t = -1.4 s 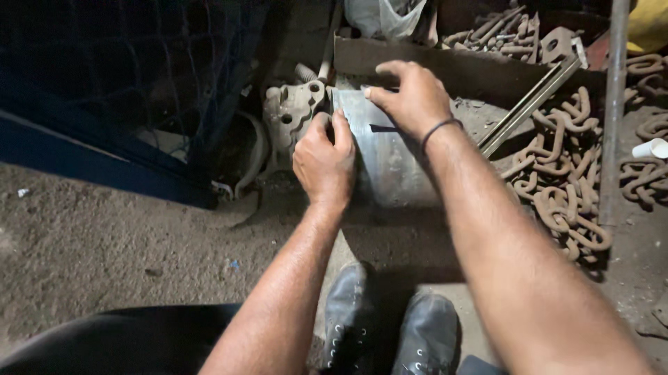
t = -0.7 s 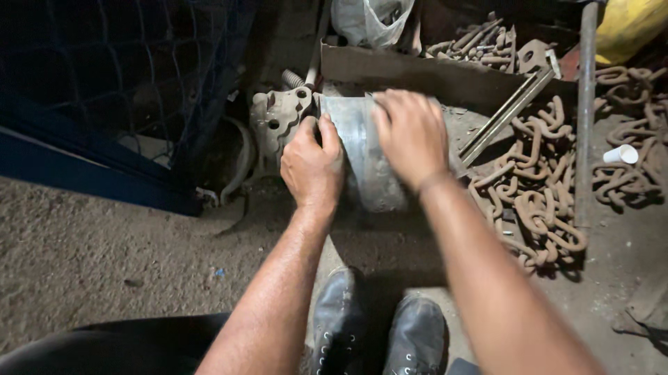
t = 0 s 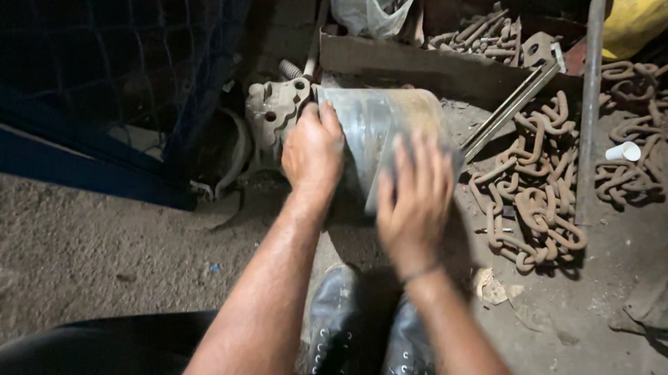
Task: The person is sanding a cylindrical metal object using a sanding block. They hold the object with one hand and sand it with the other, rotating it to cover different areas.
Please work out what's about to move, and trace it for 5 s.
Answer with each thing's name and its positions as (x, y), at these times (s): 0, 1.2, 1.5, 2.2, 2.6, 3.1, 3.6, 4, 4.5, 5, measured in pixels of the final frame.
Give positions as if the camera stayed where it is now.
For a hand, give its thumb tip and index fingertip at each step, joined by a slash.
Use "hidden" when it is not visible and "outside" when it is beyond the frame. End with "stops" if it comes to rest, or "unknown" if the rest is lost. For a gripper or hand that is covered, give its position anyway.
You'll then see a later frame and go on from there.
dark gray sandpaper sheet: (415, 177) (430, 179) (442, 112) (436, 160) (460, 142) (460, 191) (431, 174) (406, 163) (396, 168) (397, 180)
left hand: (326, 102)/(321, 117) (328, 103)/(327, 124) (331, 100)/(328, 122) (327, 102)/(328, 122) (332, 99)/(331, 120) (333, 98)/(330, 118) (333, 98)/(331, 119) (332, 99)/(332, 120) (332, 97)/(332, 115) (332, 96)/(335, 114)
right hand: (383, 165)/(396, 131) (437, 159)/(459, 138) (435, 90)/(436, 79) (442, 144)/(452, 127) (451, 115)/(432, 118) (468, 166)/(447, 149) (437, 161)/(461, 138) (394, 168)/(403, 140) (376, 170)/(411, 132) (359, 184)/(372, 147)

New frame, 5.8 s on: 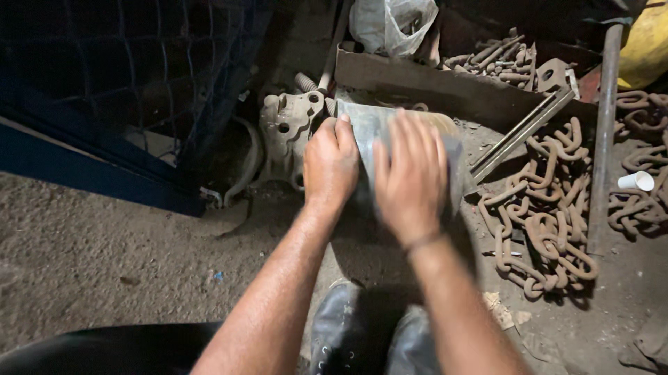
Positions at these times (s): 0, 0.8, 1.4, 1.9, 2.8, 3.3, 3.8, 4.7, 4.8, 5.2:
dark gray sandpaper sheet: (415, 161) (402, 138) (432, 140) (446, 155) (422, 180) (413, 153) (412, 141) (397, 181) (390, 156) (399, 193)
left hand: (341, 116)/(344, 135) (345, 112)/(348, 127) (342, 114)/(344, 133) (344, 120)/(342, 139) (350, 120)/(332, 128) (350, 125)/(329, 128) (352, 124)/(323, 119) (336, 124)/(334, 125) stops
right hand: (377, 145)/(392, 120) (373, 118)/(377, 105) (407, 123)/(412, 113) (407, 143)/(417, 123) (381, 170)/(386, 147) (382, 132)/(387, 121) (386, 125)/(392, 117) (356, 183)/(355, 160) (354, 147)/(355, 131) (360, 196)/(360, 172)

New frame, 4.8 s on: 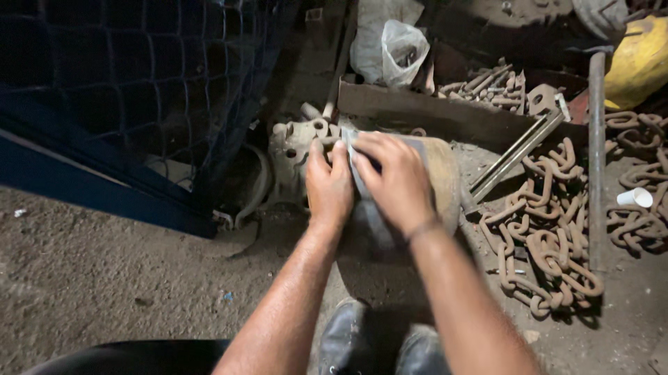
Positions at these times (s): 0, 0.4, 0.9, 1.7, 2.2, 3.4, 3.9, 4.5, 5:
dark gray sandpaper sheet: (390, 169) (400, 202) (416, 188) (419, 217) (410, 161) (420, 178) (420, 196) (416, 190) (411, 157)
left hand: (341, 142)/(336, 143) (339, 141)/(335, 142) (342, 139)/(324, 125) (349, 139)/(327, 128) (351, 194)/(346, 198) (348, 141)/(350, 161) (349, 136)/(352, 154) stops
right hand: (356, 162)/(356, 147) (364, 207)/(363, 184) (379, 185)/(386, 165) (376, 215)/(388, 191) (386, 144)/(393, 134) (397, 157)/(400, 145) (391, 180)/(396, 162) (389, 181)/(394, 163) (388, 133)/(396, 128)

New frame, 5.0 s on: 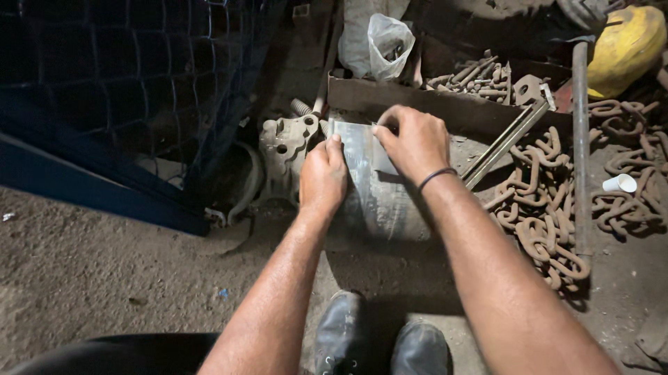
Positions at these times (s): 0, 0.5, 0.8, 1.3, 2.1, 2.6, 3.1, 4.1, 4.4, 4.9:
dark gray sandpaper sheet: (401, 152) (411, 195) (402, 149) (406, 148) (410, 165) (400, 162) (388, 165) (376, 171) (382, 198) (376, 164)
left hand: (334, 133)/(340, 146) (335, 133)/(340, 148) (336, 137)/(343, 146) (334, 133)/(341, 148) (331, 132)/(337, 145) (328, 136)/(342, 137) (331, 137)/(348, 138) (329, 142)/(345, 140) (327, 142)/(342, 139) (301, 133)/(333, 131)
right hand: (378, 129)/(386, 124) (371, 185)/(390, 156) (378, 124)/(384, 123) (378, 128)/(383, 120) (377, 151)/(376, 138) (367, 140)/(365, 129) (354, 138)/(357, 125) (343, 156)/(344, 144) (348, 201)/(344, 184) (342, 146)/(343, 135)

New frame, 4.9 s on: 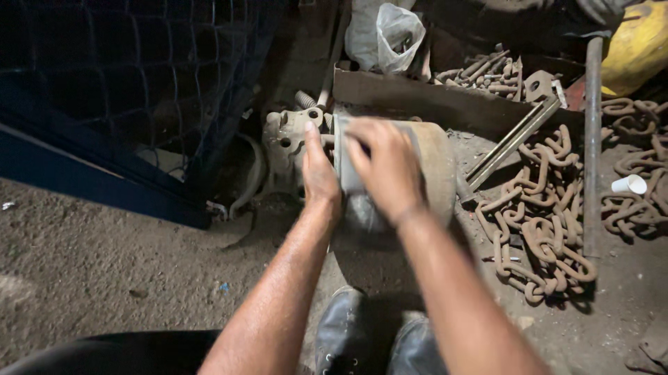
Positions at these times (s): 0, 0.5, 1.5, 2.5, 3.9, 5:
dark gray sandpaper sheet: (380, 160) (372, 157) (380, 167) (382, 193) (389, 158) (375, 169)
left hand: (304, 127)/(337, 125) (302, 134)/(344, 130) (297, 139)/(328, 126) (300, 141)/(345, 132) (325, 137)/(339, 136) (329, 148)/(341, 134)
right hand: (346, 141)/(346, 130) (348, 134)/(350, 122) (349, 151)/(349, 140) (345, 190)/(340, 175) (352, 132)/(355, 129) (345, 142)/(346, 135)

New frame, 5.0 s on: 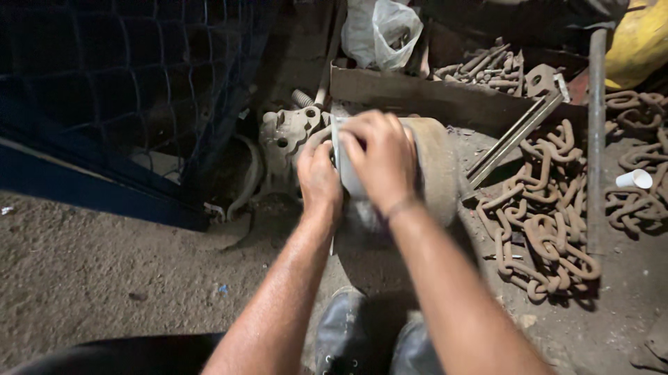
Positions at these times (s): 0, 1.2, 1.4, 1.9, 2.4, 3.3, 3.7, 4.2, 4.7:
dark gray sandpaper sheet: (374, 165) (372, 153) (391, 178) (386, 160) (379, 150) (385, 193) (394, 189) (389, 162) (381, 153)
right hand: (342, 138)/(343, 131) (350, 125)/(357, 113) (354, 170)/(358, 156) (351, 139)/(355, 132) (344, 129)/(349, 123) (353, 183)/(350, 166) (359, 188)/(354, 171) (361, 142)/(357, 132) (356, 131)/(355, 122)

